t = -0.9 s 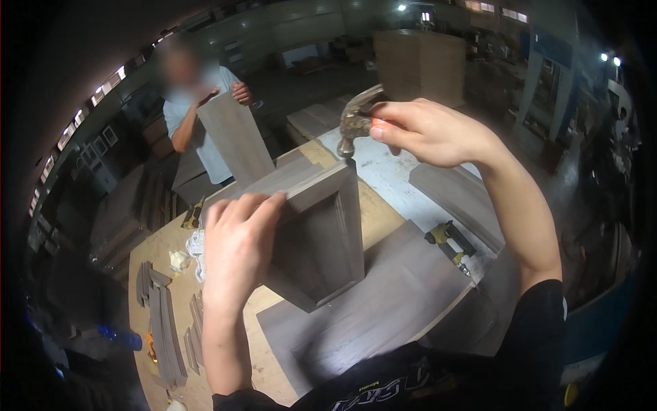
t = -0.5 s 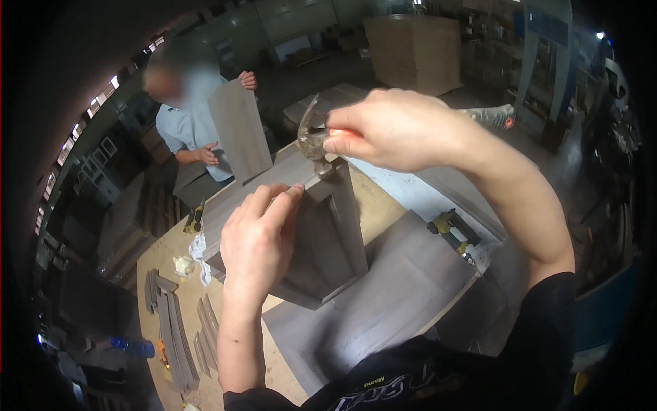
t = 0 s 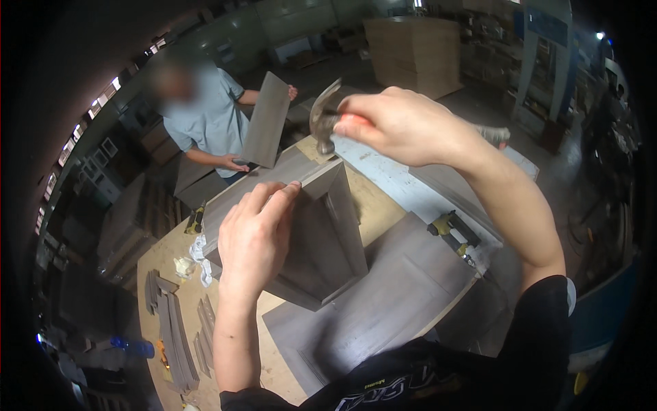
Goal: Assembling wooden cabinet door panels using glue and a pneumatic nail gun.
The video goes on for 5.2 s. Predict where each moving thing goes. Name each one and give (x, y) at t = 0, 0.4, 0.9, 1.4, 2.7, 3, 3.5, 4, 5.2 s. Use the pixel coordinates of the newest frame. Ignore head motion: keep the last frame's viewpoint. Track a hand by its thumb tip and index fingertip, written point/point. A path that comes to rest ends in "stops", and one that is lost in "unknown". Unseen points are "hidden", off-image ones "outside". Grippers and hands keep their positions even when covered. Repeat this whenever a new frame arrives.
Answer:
claw hammer with orange handle: (372, 125) (420, 213) (426, 277) (408, 247) (276, 358) (255, 362) stops
gray-brown framed wooden cabinet door: (316, 236) (283, 231) (282, 228) (264, 246) (264, 270) (294, 246) (311, 215) (384, 318) (362, 332)
left hand: (286, 207)/(293, 189) (206, 218)/(208, 210) (200, 212)/(196, 206) (210, 243)/(187, 229) (279, 271)/(245, 265) (298, 279)/(277, 270) (263, 267)/(266, 276) (348, 303)/(344, 304) (330, 397)/(308, 382)
right hand: (341, 125)/(363, 123) (417, 209)/(419, 220) (420, 278)/(421, 287) (407, 244)/(408, 252) (293, 372)/(283, 359) (352, 339)/(347, 336) (407, 251)/(402, 245) (407, 322)/(395, 325) (448, 301)/(434, 281)

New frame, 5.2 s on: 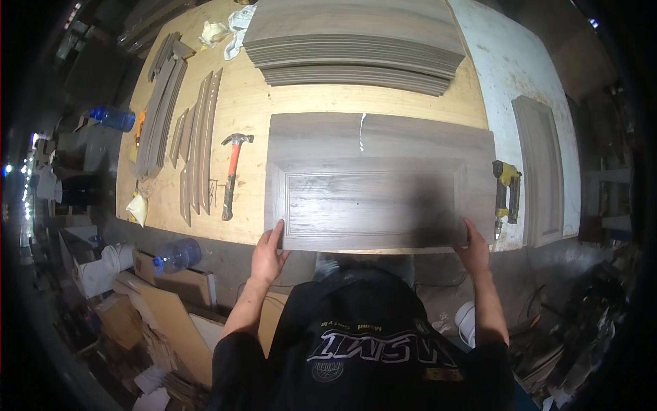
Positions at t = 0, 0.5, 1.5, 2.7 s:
gray-brown framed wooden cabinet door: (372, 203) (374, 208) (507, 203) (549, 180)
left hand: (288, 251)/(279, 221) (265, 194)/(266, 198) (459, 97)/(474, 125) (542, 158)/(528, 158)
right hand: (458, 245)/(467, 217) (434, 251)/(447, 248) (516, 307)/(513, 297) (554, 255)/(548, 247)

